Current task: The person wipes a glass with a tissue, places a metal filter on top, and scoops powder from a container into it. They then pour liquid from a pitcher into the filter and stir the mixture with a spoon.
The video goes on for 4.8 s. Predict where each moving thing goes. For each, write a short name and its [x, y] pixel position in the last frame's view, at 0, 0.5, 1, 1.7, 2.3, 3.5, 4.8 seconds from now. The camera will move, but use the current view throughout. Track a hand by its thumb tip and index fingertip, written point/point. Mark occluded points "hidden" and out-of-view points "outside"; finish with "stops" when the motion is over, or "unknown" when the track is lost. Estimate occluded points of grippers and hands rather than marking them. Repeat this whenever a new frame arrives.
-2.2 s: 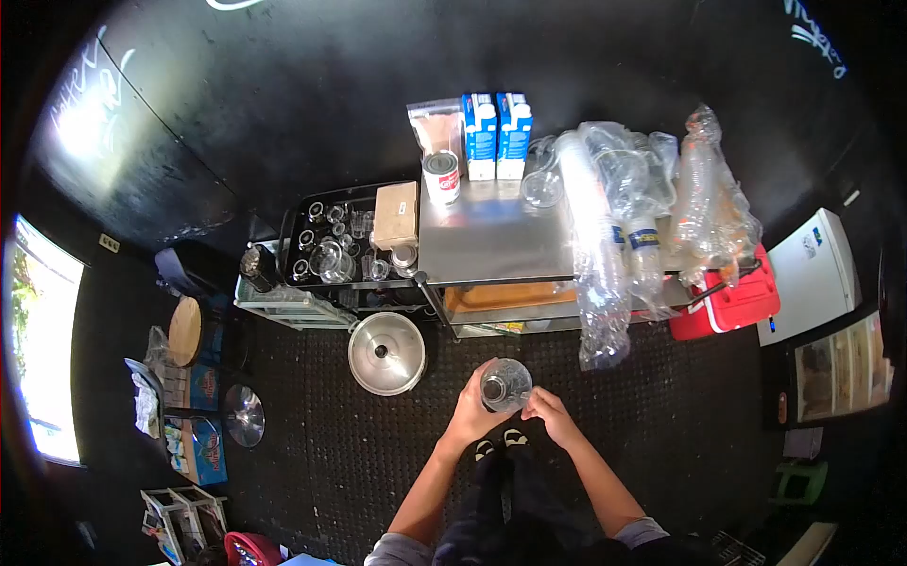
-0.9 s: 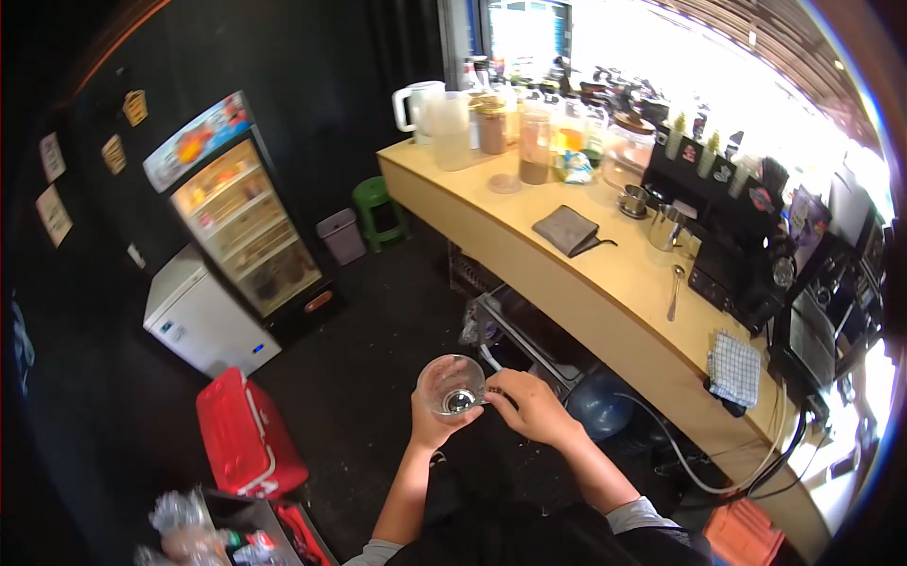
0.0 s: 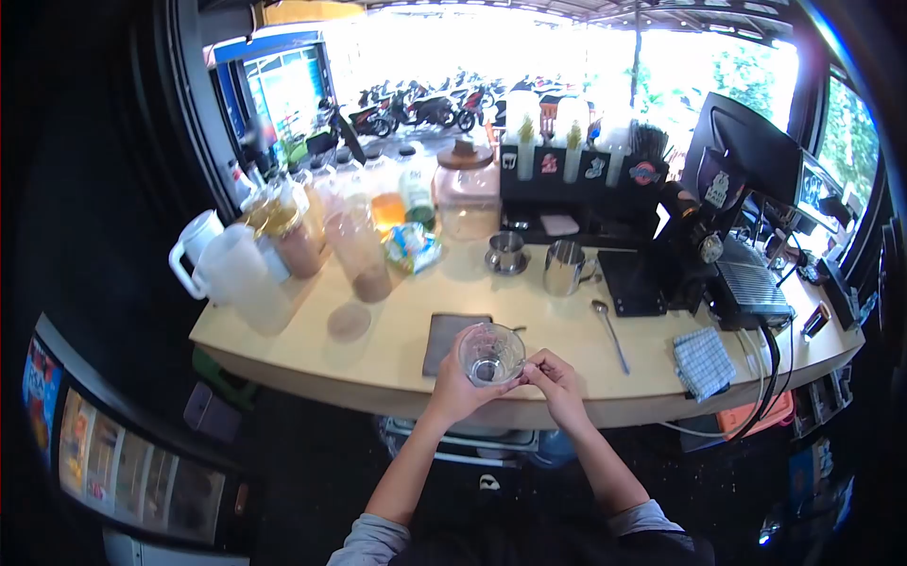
clear glass mug: [490, 355] [528, 292] [507, 290] [499, 271] stops
gray cloth with black trim: [451, 342] [453, 344] [441, 331] [421, 302] [414, 321] [415, 292] [415, 292]
left hand: [513, 384]/[480, 328] [497, 352]/[485, 312] [472, 335]/[460, 315] [414, 285]/[415, 279] [409, 316]/[419, 296] [423, 319]/[421, 294] [438, 264]/[428, 245]
right hand: [526, 367]/[524, 374] [551, 304]/[549, 311] [526, 300]/[524, 307] [456, 311]/[459, 302] [448, 311]/[443, 297] [414, 242]/[420, 232] [417, 152]/[422, 152]

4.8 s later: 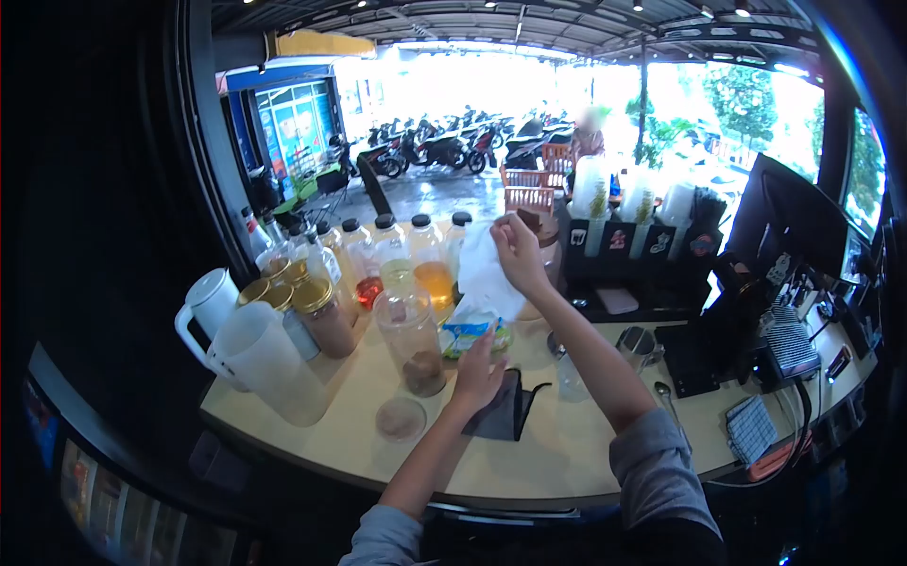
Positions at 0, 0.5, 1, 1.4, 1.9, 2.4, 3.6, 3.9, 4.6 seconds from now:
clear glass mug: [571, 379] [571, 379] [571, 379] [571, 379] [571, 379] [571, 379] [577, 388] stops
white tissue: [486, 277] [564, 368] [589, 381] [581, 405] [588, 420] [592, 410] [572, 398] [601, 402] [615, 363]
left hand: [506, 357]/[491, 333] [542, 354]/[539, 343] [551, 345]/[525, 312] [551, 382]/[555, 360] [571, 400]/[570, 396] [561, 390]/[554, 386] [589, 403]/[569, 374] [594, 422]/[581, 382] [558, 377]/[595, 386]
right hand: [492, 232]/[496, 232] [561, 348]/[562, 323] [628, 354]/[622, 328] [613, 388]/[606, 371] [617, 410]/[626, 393] [623, 401]/[622, 405] [566, 416]/[572, 407] [599, 418]/[596, 409] [627, 353]/[617, 356]

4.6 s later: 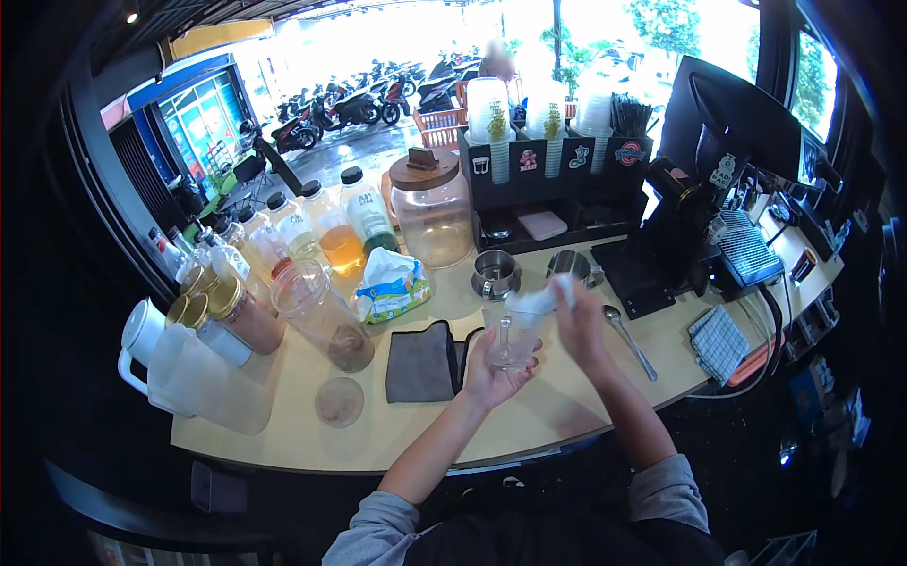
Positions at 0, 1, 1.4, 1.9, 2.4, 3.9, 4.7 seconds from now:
clear glass mug: [509, 337] [510, 345] [507, 348] [508, 349] [510, 346] [501, 344] [491, 349]
white tissue: [543, 299] [523, 351] [533, 352] [525, 359] [526, 356] [515, 327] [518, 345]
left hand: [482, 325]/[528, 326] [494, 326]/[517, 319] [474, 312]/[529, 320] [483, 317]/[525, 331] [482, 314]/[533, 334] [472, 313]/[523, 318] [467, 317]/[509, 317]
right hand: [554, 285]/[544, 291] [511, 338]/[513, 336] [532, 350]/[520, 343] [519, 357]/[518, 353] [526, 360]/[522, 357] [524, 321]/[513, 338] [506, 308]/[493, 320]

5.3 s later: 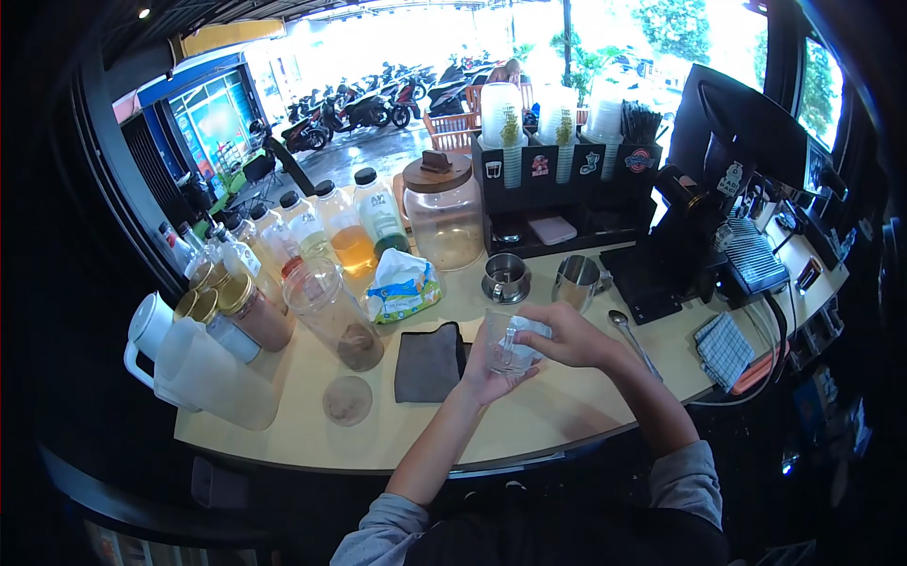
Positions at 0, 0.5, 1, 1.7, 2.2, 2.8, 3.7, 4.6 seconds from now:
clear glass mug: [510, 341] [517, 332] [508, 338] [502, 336] [509, 347] [499, 343] [532, 341] [537, 341]
white tissue: [527, 335] [537, 323] [535, 350] [513, 347] [510, 330] [480, 345] hidden [535, 366]
left hand: [482, 317]/[529, 322] [479, 314]/[532, 319] [482, 313]/[525, 325] [480, 313]/[521, 329] [477, 322]/[517, 316] [469, 319]/[495, 306] [549, 366]/[521, 312] [545, 372]/[526, 313]
right hand: [517, 344]/[514, 334] [532, 327]/[526, 328] [534, 358]/[523, 345] [512, 347]/[516, 337] [512, 329]/[502, 318] [493, 346]/[489, 308] [519, 361]/[520, 366] [540, 370]/[517, 369]

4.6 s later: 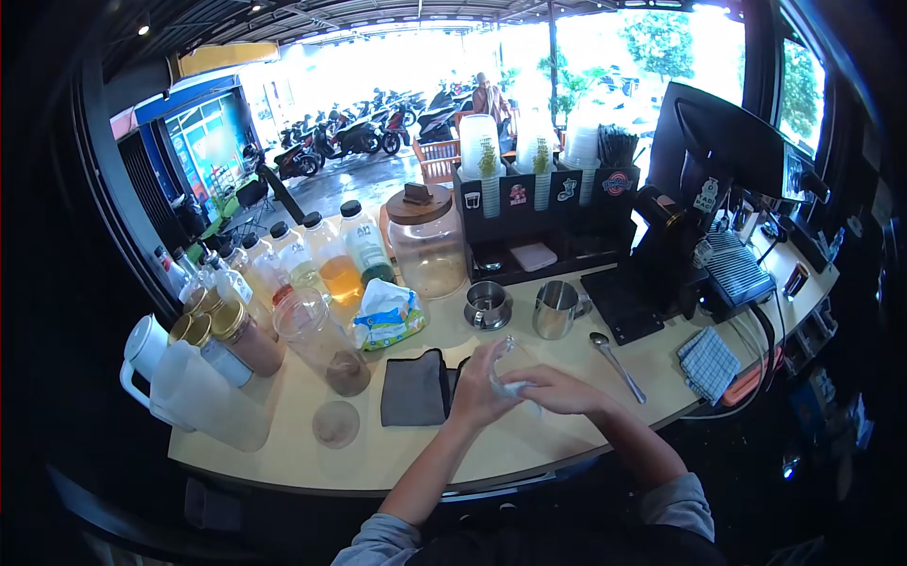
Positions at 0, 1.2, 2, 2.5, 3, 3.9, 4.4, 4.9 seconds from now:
clear glass mug: [513, 365] [512, 369] [543, 375] stops
white tissue: [513, 389] [550, 374] [572, 390] [581, 416] [615, 373] [578, 390] [585, 432] [592, 420]
left hand: [524, 395]/[503, 339] [535, 392]/[493, 347] [560, 391]/[554, 390] [586, 407]/[578, 385] [570, 404]/[556, 380] [550, 366]/[563, 365] [579, 380]/[576, 372] [595, 394]/[594, 383]
right hand: [518, 393]/[496, 392] [563, 364]/[561, 357] [595, 373]/[593, 374] [601, 378]/[598, 383] [630, 343]/[629, 352] [598, 393]/[603, 384] [601, 398]/[601, 389] [600, 391]/[604, 386]

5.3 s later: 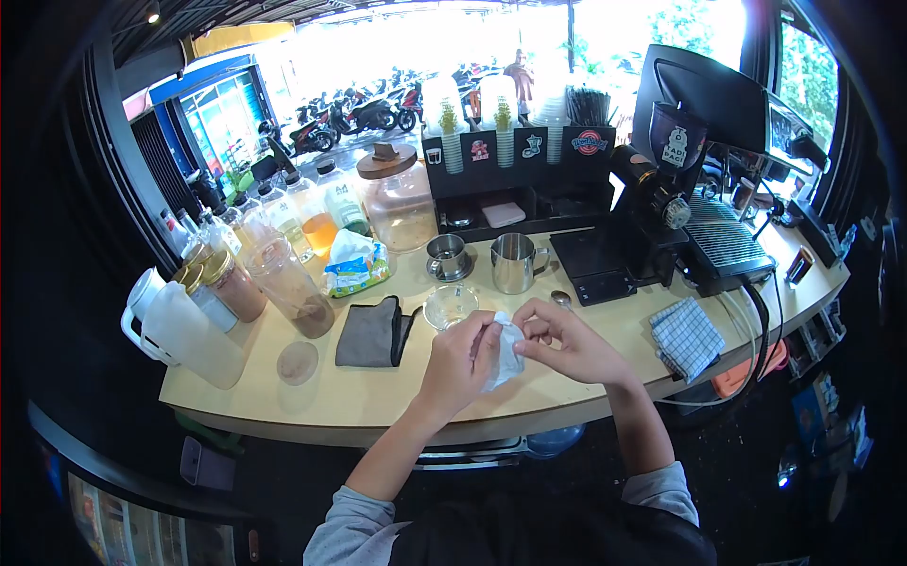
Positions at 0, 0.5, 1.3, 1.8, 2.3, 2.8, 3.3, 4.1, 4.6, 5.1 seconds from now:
white tissue: [503, 352] [507, 376] [499, 379] [504, 352] [487, 328] [496, 314] [499, 342] [600, 256] [605, 255] [593, 253]
left hand: [498, 329]/[497, 324] [504, 343]/[511, 329] [501, 347]/[507, 331] [494, 329]/[495, 320] [454, 290]/[461, 286] [481, 324]/[489, 303] [475, 346]/[479, 342] [568, 306]/[560, 277] [584, 311]/[585, 280] [450, 326]/[446, 313]
right hand: [516, 351]/[518, 341] [517, 386]/[515, 369] [513, 383]/[504, 364] [515, 356]/[517, 343] [499, 344]/[489, 326] [526, 319]/[516, 310] [507, 336]/[505, 322] [615, 263]/[620, 263] [596, 287]/[600, 269] [467, 343]/[487, 287]

